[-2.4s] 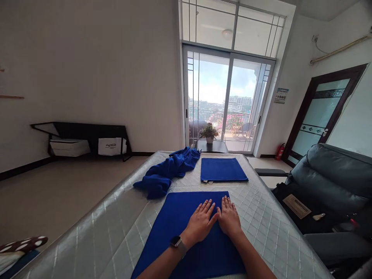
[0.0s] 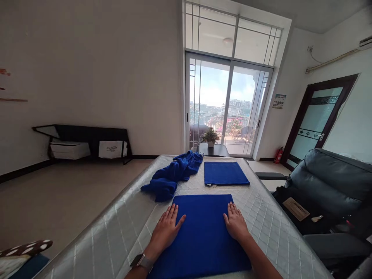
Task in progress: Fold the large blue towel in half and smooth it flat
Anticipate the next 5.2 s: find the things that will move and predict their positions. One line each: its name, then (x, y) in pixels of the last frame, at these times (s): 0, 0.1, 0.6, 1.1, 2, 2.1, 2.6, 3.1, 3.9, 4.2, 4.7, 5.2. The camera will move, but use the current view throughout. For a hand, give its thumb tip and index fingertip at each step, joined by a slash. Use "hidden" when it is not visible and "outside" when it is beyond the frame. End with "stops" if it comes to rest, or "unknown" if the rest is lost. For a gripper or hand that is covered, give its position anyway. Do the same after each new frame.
left hand: (183, 218)/(178, 206) (183, 218)/(178, 206) (183, 219)/(181, 205) (184, 217)/(178, 206) (205, 226)/(201, 212) (191, 228)/(186, 214) (179, 233)/(173, 218) (183, 235)/(179, 215) (195, 248)/(191, 226) (173, 258)/(170, 233) (176, 257)/(170, 232) (188, 237)/(180, 220)
right hand: (225, 214)/(229, 205) (225, 214)/(229, 205) (225, 214)/(229, 204) (225, 215)/(229, 205) (227, 226)/(230, 214) (227, 226)/(230, 214) (227, 226)/(230, 214) (227, 241)/(232, 225) (228, 241)/(231, 225) (228, 241)/(231, 225) (226, 228)/(229, 215) (224, 217)/(228, 206)

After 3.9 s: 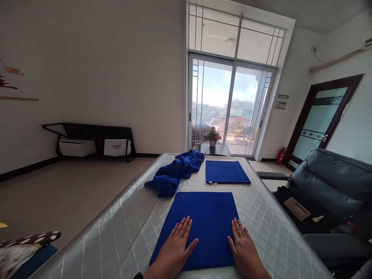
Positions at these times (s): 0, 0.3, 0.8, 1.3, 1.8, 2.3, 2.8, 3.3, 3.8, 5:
left hand: (196, 242)/(193, 221) (175, 251)/(172, 227) (178, 250)/(172, 227) (189, 231)/(182, 216) (224, 220)/(220, 207) (186, 213)/(181, 202) (188, 212)/(180, 202) (188, 212)/(180, 202) (188, 213)/(181, 203) (195, 199)/(190, 192)
right hand: (228, 236)/(232, 222) (228, 236)/(231, 222) (226, 225)/(229, 212) (225, 214)/(229, 204) (228, 216)/(230, 206) (227, 215)/(230, 205) (225, 209)/(230, 200) (223, 200)/(227, 192) stops

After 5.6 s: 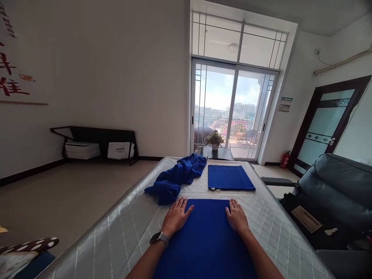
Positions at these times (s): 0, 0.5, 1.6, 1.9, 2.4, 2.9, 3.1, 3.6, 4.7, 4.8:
left hand: (192, 207)/(186, 198) (192, 208)/(187, 198) (222, 208)/(217, 201) (230, 214)/(225, 205) (193, 209)/(186, 200) (193, 208)/(185, 199) (193, 209)/(186, 200) (205, 208)/(198, 199) (193, 210)/(187, 200) (192, 210)/(185, 200)

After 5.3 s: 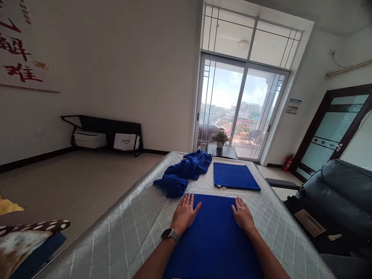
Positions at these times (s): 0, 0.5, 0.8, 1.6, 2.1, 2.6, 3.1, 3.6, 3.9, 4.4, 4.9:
left hand: (200, 205)/(192, 195) (200, 205)/(192, 196) (200, 205)/(192, 195) (198, 205)/(192, 196) (223, 217)/(220, 204) (211, 218)/(205, 206) (193, 217)/(186, 204) (193, 217)/(186, 205) (193, 217)/(185, 204) (192, 218)/(186, 205) (237, 239)/(232, 221)

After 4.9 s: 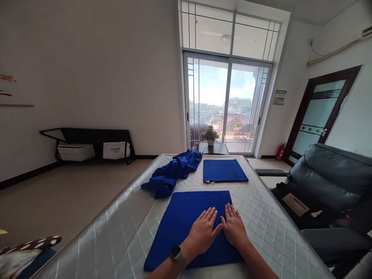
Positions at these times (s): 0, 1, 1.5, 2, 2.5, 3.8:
left hand: (221, 226)/(218, 212) (179, 226)/(174, 213) (179, 227)/(173, 213) (178, 227)/(174, 213) (228, 241)/(225, 221) (175, 249)/(172, 227)

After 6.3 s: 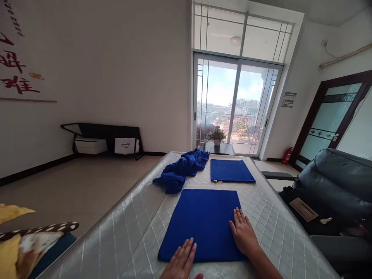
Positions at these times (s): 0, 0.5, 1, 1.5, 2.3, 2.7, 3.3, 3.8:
left hand: (202, 273)/(205, 243) (234, 230)/(229, 214) (188, 224)/(183, 210) (187, 224)/(184, 211) (186, 224)/(181, 210) (222, 224)/(218, 209) (209, 208)/(204, 198) (194, 205)/(188, 196)
right hand: (230, 222)/(234, 211) (232, 225)/(232, 213) (232, 223)/(234, 211) (232, 214)/(234, 205) (230, 207)/(232, 198) stops

